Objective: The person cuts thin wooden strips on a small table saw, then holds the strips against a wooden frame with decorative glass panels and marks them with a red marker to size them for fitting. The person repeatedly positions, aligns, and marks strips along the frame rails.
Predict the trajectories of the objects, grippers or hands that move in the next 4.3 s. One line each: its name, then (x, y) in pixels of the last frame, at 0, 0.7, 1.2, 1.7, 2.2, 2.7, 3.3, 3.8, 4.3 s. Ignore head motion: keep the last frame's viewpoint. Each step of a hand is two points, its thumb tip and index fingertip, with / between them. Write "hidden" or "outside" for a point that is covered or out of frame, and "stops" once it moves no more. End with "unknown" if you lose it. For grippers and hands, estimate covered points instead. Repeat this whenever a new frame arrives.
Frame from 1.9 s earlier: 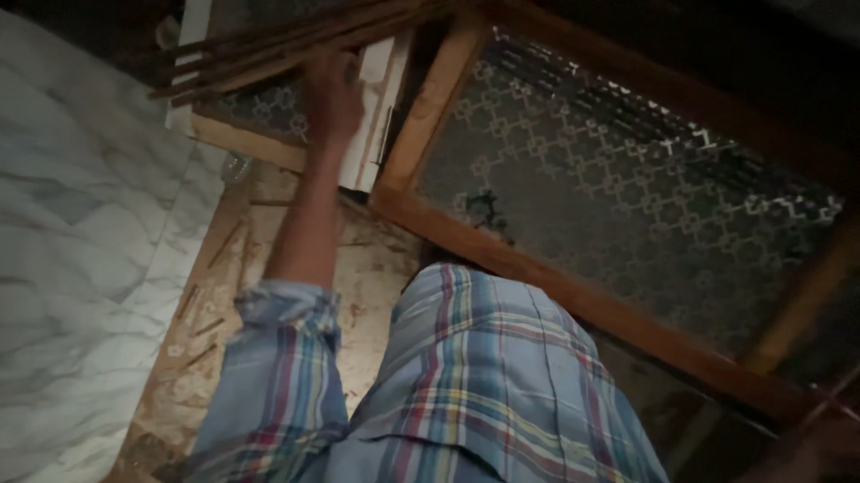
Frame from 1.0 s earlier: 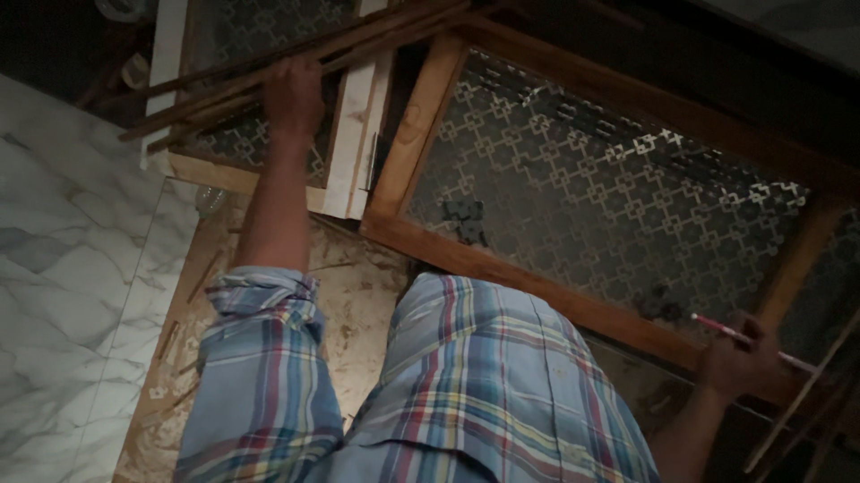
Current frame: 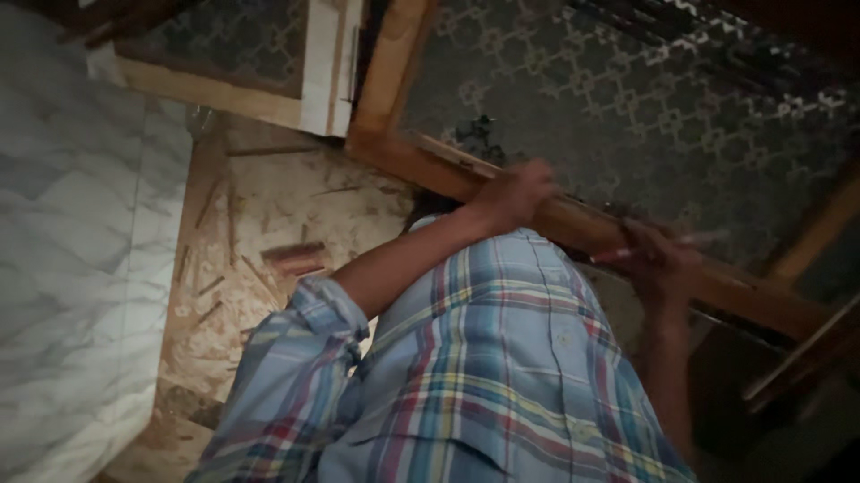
red marker pen: (658, 247) (615, 233) (593, 229) (598, 234) (602, 239) (617, 232) (635, 224) (637, 218) hidden
thin wooden strip: (571, 205) (567, 213) (543, 207) (545, 208) (549, 205) (551, 206) (558, 196) (558, 183) (532, 186)
left hand: (535, 202)/(556, 190) (517, 199)/(526, 190) (500, 192)/(507, 189) (502, 192)/(513, 189) (486, 196)/(513, 188) (506, 198)/(517, 189) (521, 186)/(527, 176) (523, 180)/(522, 173) (507, 182)/(504, 180)
right hand: (610, 253)/(626, 226) (571, 246)/(590, 218) (566, 241)/(576, 221) (570, 246)/(579, 219) (572, 245)/(585, 226) (573, 237)/(586, 219) (615, 219)/(604, 208) (613, 207)/(607, 201) (581, 228)/(598, 217)

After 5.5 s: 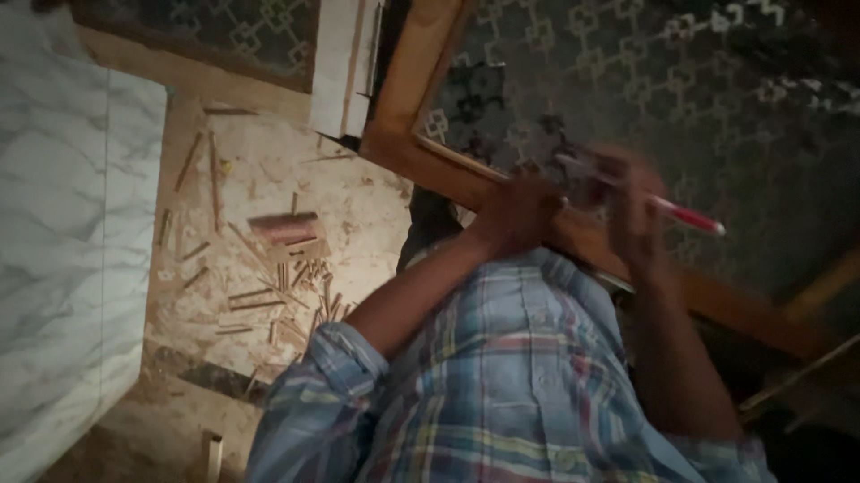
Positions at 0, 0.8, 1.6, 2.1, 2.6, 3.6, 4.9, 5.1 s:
red marker pen: (645, 199) (516, 127) (502, 112) (512, 111) (503, 102) (551, 82) (409, 328) (349, 283)
thin wooden strip: (585, 221) (591, 223) (588, 217) (586, 216) (586, 217) (587, 212) (246, 312) (166, 345)
left hand: (549, 220)/(555, 209) (586, 236)/(585, 220) (579, 232)/(583, 208) (577, 230)/(575, 213) (580, 234)/(576, 214) (572, 229)/(578, 204) (339, 295)/(367, 273) (217, 325)/(237, 303)
right hand: (630, 172)/(595, 167) (469, 127)/(464, 138) (457, 118)/(453, 128) (467, 123)/(455, 131) (463, 119)/(451, 130) (499, 93)/(485, 106) (396, 335)/(380, 326) (349, 280)/(326, 264)

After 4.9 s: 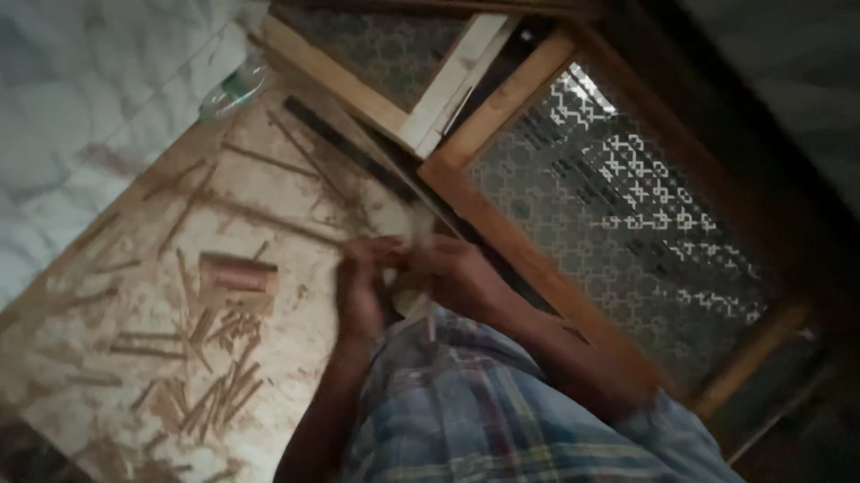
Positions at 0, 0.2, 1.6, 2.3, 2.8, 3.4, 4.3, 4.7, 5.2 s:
red marker pen: (427, 275) (389, 220) (418, 31) (644, 291) (641, 230) hidden hidden hidden hidden
bundle of thin wooden strips: hidden (404, 1) (404, 1) (404, 1) (404, 1) (404, 1) outside outside (357, 15)
thin wooden strip: (275, 221) (158, 235) outside (364, 108) (454, 75) (431, 81) outside outside (306, 19)
thin wooden strip: hidden hidden hidden (613, 240) (663, 214) (660, 212) (678, 180) (688, 164) hidden
left hand: (355, 250)/(381, 247) (222, 237)/(249, 229) (255, 79)/(248, 87) (374, 119)/(371, 113) (421, 160)/(412, 150) (400, 143)/(396, 133) outside (358, 13)/outside (356, 29)/(358, 16)
right hand: (412, 281)/(403, 265) (388, 220)/(379, 195) (421, 20)/(425, 4) (644, 285)/(654, 275) (641, 219)/(648, 223) (659, 204)/(659, 200) (691, 213)/(696, 200) (736, 271)/(751, 248) (770, 418)/(797, 428)

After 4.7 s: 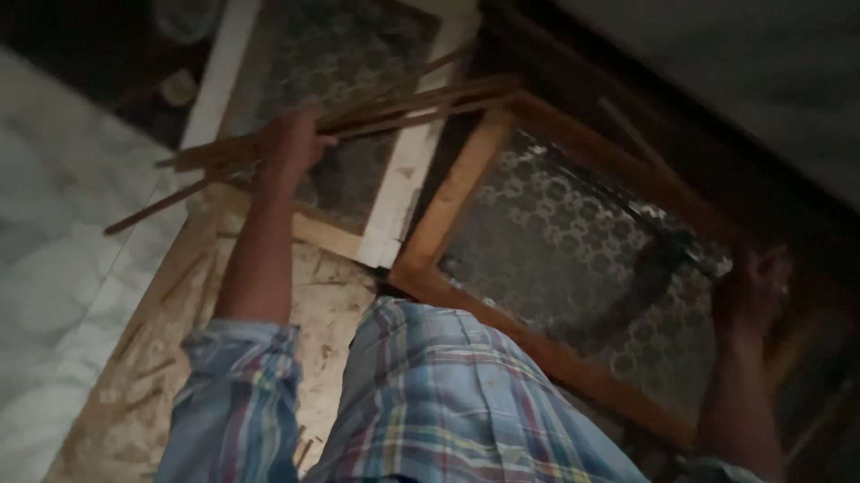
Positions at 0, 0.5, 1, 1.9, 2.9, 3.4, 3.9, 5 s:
red marker pen: hidden hidden hidden (605, 343) (666, 253) (673, 274) hidden (617, 339)
bundle of thin wooden strips: (336, 123) (332, 138) (372, 154) (396, 170) (393, 136) (436, 171) (466, 182) (336, 138)
thin wooden strip: hidden hidden hidden (601, 291) (664, 217) (675, 229) hidden hidden
left hand: (333, 141)/(322, 116) (335, 146)/(333, 133) (370, 168)/(369, 154) (374, 201)/(373, 182) (330, 233)/(316, 236) (385, 233)/(371, 225) (394, 260)/(396, 244) (347, 169)/(347, 155)
right hand: (739, 278)/(749, 255) (800, 412)/(828, 417) unknown

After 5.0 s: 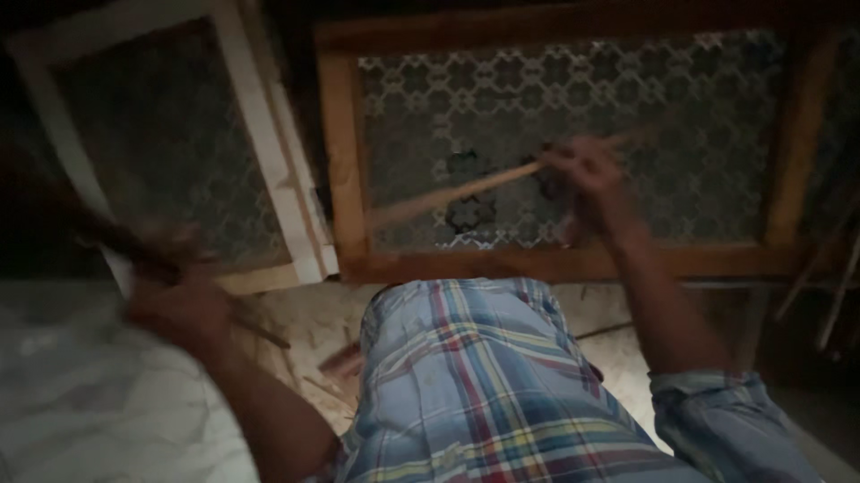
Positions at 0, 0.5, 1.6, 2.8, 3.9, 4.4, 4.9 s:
red marker pen: (575, 215) (650, 166) (613, 89) (495, 73) (472, 78) (494, 72) (475, 218)
bundle of thin wooden strips: (107, 239) (86, 316) (175, 257) (203, 186) (256, 162) (320, 173) (350, 140)
thin wooden strip: (531, 170) (592, 98) (575, 47) (559, 43) (555, 47) hidden hidden
thin wooden strip: hidden hidden hidden hidden hidden (383, 97) (436, 117)
left hand: (173, 242)/(165, 230) (155, 304)/(135, 288) (204, 275)/(189, 248) (246, 279)/(248, 281) (270, 262)/(272, 265) (347, 251)/(349, 244) (380, 246)/(373, 236)
right hand: (560, 179)/(552, 161) (656, 128)/(655, 116) (620, 57)/(620, 52) (482, 57)/(482, 49) (467, 40)/(463, 30) (489, 22)/(468, 45) (407, 191)/(409, 176)

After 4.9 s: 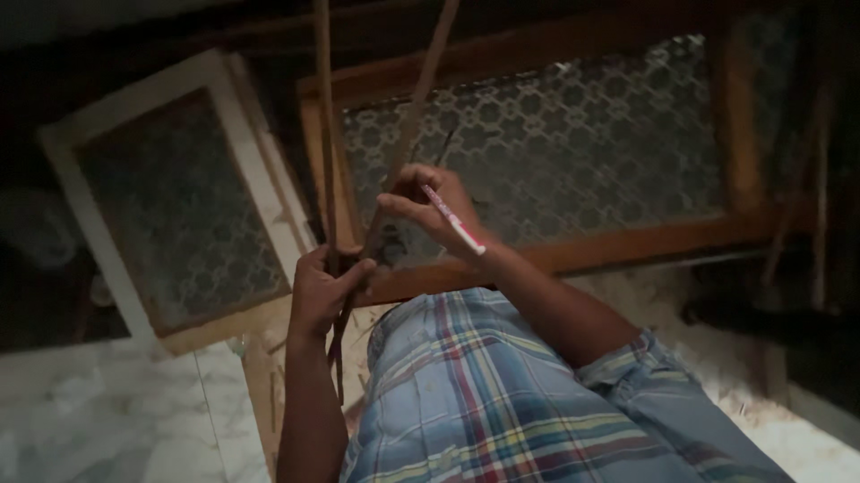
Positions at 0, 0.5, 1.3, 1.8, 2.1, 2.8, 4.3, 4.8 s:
red marker pen: (450, 217) (541, 210) (687, 278) (759, 262) (796, 201) (674, 152) (749, 144) (755, 151)
bundle of thin wooden strips: (329, 168) (143, 244) (319, 152) (289, 136) (320, 180) (287, 213) (328, 192) (316, 210)
thin wooden strip: (407, 141) (445, 190) (551, 225) (545, 248) (545, 248) hidden hidden hidden
left hand: (369, 262)/(361, 255) (233, 231)/(238, 232) (347, 253)/(350, 255) (337, 239)/(321, 239) (333, 255)/(314, 253) (329, 284)/(302, 286) (369, 248)/(343, 247) (351, 262)/(328, 263)
right hand: (382, 199)/(384, 189) (486, 165)/(483, 146) (652, 226)/(680, 229) (779, 222)/(781, 217) (828, 177)/(848, 169) (688, 122)/(693, 112) (766, 88)/(767, 80) (754, 112)/(773, 95)

